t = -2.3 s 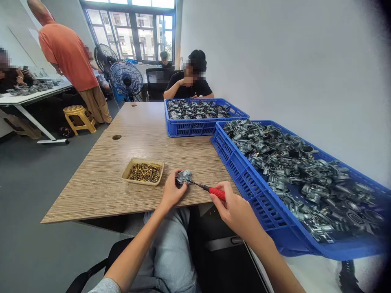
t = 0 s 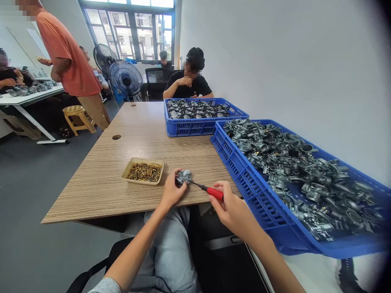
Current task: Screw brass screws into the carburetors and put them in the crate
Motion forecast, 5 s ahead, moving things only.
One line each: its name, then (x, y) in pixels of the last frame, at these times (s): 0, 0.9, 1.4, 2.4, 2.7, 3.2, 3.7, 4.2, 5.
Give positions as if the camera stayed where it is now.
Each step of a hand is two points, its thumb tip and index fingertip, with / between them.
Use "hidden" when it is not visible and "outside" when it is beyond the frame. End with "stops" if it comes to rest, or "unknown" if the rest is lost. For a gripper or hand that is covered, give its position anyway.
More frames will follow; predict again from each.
red-handled screwdriver: (208, 190) (208, 189) (215, 186) (204, 191) (195, 187) (231, 179) outside outside outside
gray metal carburetor: (183, 177) (184, 177) (184, 177) (183, 177) (183, 179) (222, 161) outside hidden hidden
left hand: (185, 182)/(182, 170) (185, 182)/(182, 170) (185, 182)/(182, 170) (178, 178)/(180, 173) (179, 180)/(183, 172) (181, 178)/(184, 177) (187, 183)/(189, 183) stops
right hand: (212, 195)/(214, 189) (211, 192)/(218, 193) (218, 186)/(223, 191) (203, 194)/(204, 196) (193, 187)/(194, 192) (233, 179)/(227, 180) outside unknown

